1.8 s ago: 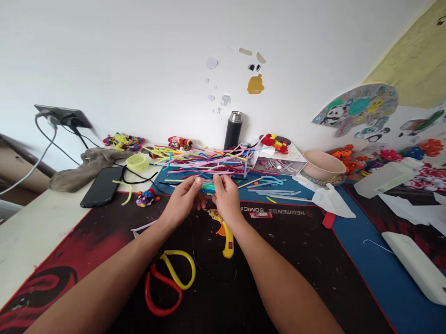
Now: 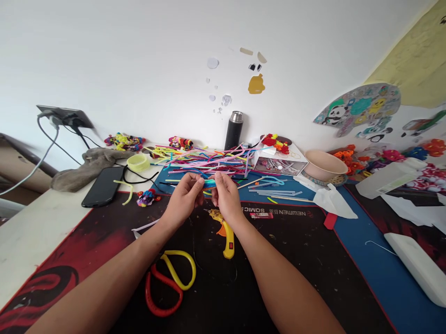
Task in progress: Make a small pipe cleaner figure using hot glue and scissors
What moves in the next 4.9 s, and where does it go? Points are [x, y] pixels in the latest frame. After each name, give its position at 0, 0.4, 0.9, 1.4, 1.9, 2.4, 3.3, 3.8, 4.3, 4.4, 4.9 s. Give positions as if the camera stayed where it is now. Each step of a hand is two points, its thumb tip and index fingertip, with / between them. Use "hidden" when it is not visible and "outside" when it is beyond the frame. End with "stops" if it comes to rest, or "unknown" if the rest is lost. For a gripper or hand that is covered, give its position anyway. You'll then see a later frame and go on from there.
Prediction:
turquoise pipe cleaner figure: [208, 184] [209, 184] [208, 185] [208, 185] [211, 189] [201, 184] [201, 182] [189, 176] [152, 195] [144, 199] [162, 207]
left hand: [207, 177]/[201, 183] [207, 179]/[204, 188] [208, 179]/[204, 190] [206, 179]/[203, 190] [213, 186]/[210, 189] [200, 172]/[206, 185] [207, 187]/[204, 180] [195, 180]/[188, 176] unknown
right hand: [216, 171]/[213, 185] [213, 173]/[216, 190] [212, 174]/[214, 191] [213, 174]/[214, 190] [215, 170]/[213, 186] [204, 177]/[205, 179] [208, 174]/[208, 178] [210, 172]/[209, 179] [209, 174]/[208, 181] [207, 175]/[207, 182] [203, 181]/[203, 187]

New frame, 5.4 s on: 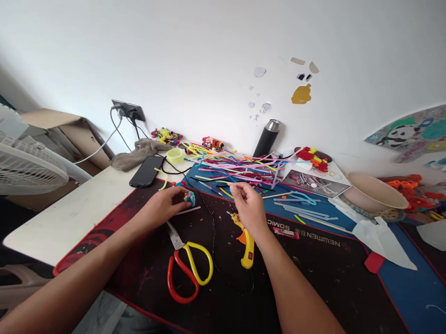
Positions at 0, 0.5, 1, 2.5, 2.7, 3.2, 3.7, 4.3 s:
turquoise pipe cleaner figure: [190, 199] [191, 198] [192, 160] [227, 188] stops
left hand: [193, 202]/[189, 200] [194, 202]/[188, 201] [202, 165]/[195, 163] [229, 191]/[225, 189] [228, 188]/[225, 193] [230, 188]/[226, 185] stops

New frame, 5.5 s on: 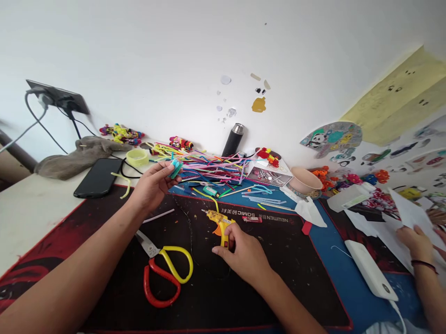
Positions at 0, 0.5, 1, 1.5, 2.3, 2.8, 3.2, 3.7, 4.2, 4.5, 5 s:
turquoise pipe cleaner figure: [175, 169] [179, 172] [180, 172] [182, 174] [184, 175] [186, 176] [188, 177] [189, 178] [180, 172] [156, 160] [141, 154]
yellow hot glue gun: [222, 223] [218, 222] [218, 219] [244, 211] [274, 201] [230, 212] [237, 202] [252, 216] [254, 217] stops
left hand: [176, 166]/[171, 166] [178, 169]/[173, 170] [181, 171]/[176, 171] [184, 172]/[177, 173] [186, 174]/[179, 174] [188, 176]/[182, 175] [191, 178]/[183, 176] [192, 178]/[185, 177] [184, 173]/[176, 171] [157, 156]/[156, 157] [141, 146]/[144, 151]
right hand: [218, 247]/[226, 239] [220, 239]/[225, 237] [221, 237]/[226, 235] [244, 224]/[249, 228] [269, 207]/[274, 214] [235, 222]/[240, 224] [241, 214]/[245, 214] [254, 225]/[259, 229] [256, 226]/[261, 233] [237, 219]/[239, 226] [152, 282]/[167, 249]

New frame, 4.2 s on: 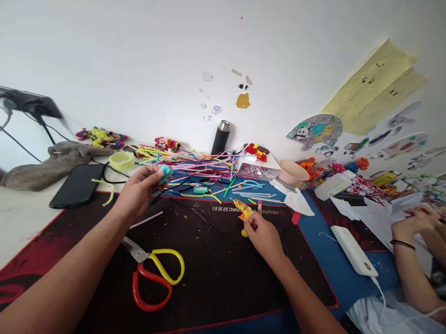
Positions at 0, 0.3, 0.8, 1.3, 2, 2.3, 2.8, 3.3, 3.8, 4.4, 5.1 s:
turquoise pipe cleaner figure: [164, 173] [138, 163] [120, 158] [134, 163] [158, 172] [166, 175] [168, 175] [166, 174] [170, 174] [172, 176] [173, 176]
scissors with red and yellow handles: [145, 262] [145, 262] [144, 261] [153, 269] [189, 224] [207, 180] [211, 170] [206, 182] [202, 186] [193, 200] [194, 196]
left hand: [168, 174]/[161, 173] [139, 159]/[138, 160] [120, 149]/[123, 154] [135, 155]/[134, 160] [161, 169]/[158, 166] [169, 176]/[167, 171] [169, 172]/[168, 172] [166, 167]/[168, 174] [171, 173]/[171, 176] [173, 173]/[169, 178] [173, 173]/[168, 178]
right hand: [247, 221]/[252, 227] [227, 216]/[231, 223] [141, 288]/[157, 253] [156, 298]/[154, 282] [188, 239]/[191, 235] [209, 192]/[207, 189] [213, 175]/[201, 178] [213, 181]/[197, 187] [208, 188]/[188, 190] [182, 205]/[180, 201] [192, 201]/[180, 198]

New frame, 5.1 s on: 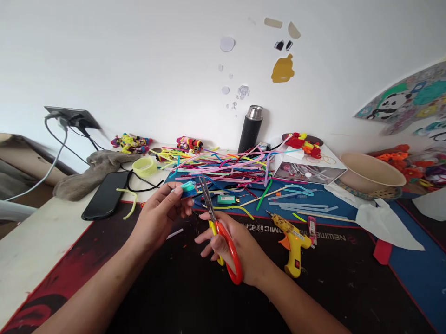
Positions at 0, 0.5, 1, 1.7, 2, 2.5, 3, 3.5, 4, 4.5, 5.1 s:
turquoise pipe cleaner figure: [187, 189] [193, 194] [195, 195] [190, 192] [183, 187] [182, 191] [183, 192] [186, 195] [191, 201] stops
left hand: [185, 187]/[183, 192] [190, 191]/[187, 198] [193, 193]/[190, 200] [189, 191]/[186, 196] [185, 189]/[180, 188] [190, 196]/[179, 187] [192, 196]/[179, 189] [195, 200]/[181, 195] [199, 206]/[187, 202] [200, 207]/[188, 201] [203, 209]/[189, 202]
right hand: [208, 236]/[198, 217] [197, 235]/[202, 223] [198, 236]/[202, 226] [201, 225]/[205, 224] [207, 226]/[202, 220] [204, 250]/[195, 218] [209, 224]/[201, 219] [200, 230]/[200, 227] [196, 236]/[198, 229] [196, 238]/[203, 235] [200, 234]/[206, 240]

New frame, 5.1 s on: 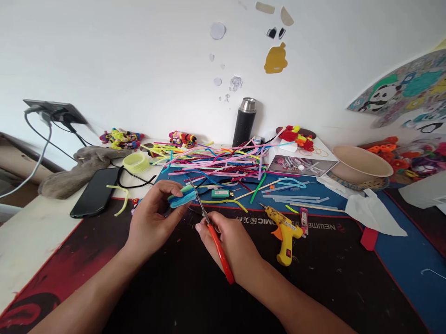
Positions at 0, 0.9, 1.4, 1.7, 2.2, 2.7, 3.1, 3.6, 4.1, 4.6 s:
turquoise pipe cleaner figure: [183, 196] [181, 196] [181, 196] [181, 197] [183, 200] [184, 200] [181, 196] [173, 183] stops
left hand: [195, 203]/[181, 197] [188, 200]/[180, 194] [186, 201]/[179, 196] [186, 203]/[179, 197] [187, 204]/[181, 199] [192, 204]/[182, 198] [190, 201]/[177, 193] [172, 183]/[170, 185] [180, 191]/[166, 186] [177, 187]/[167, 179]
right hand: [193, 228]/[199, 234] [188, 232]/[197, 232] [178, 248]/[192, 231] [180, 252]/[191, 231] [187, 233]/[196, 237] [192, 227]/[208, 241] [192, 224]/[202, 241] [209, 209]/[192, 225] [209, 214]/[186, 222] [206, 214]/[189, 223]

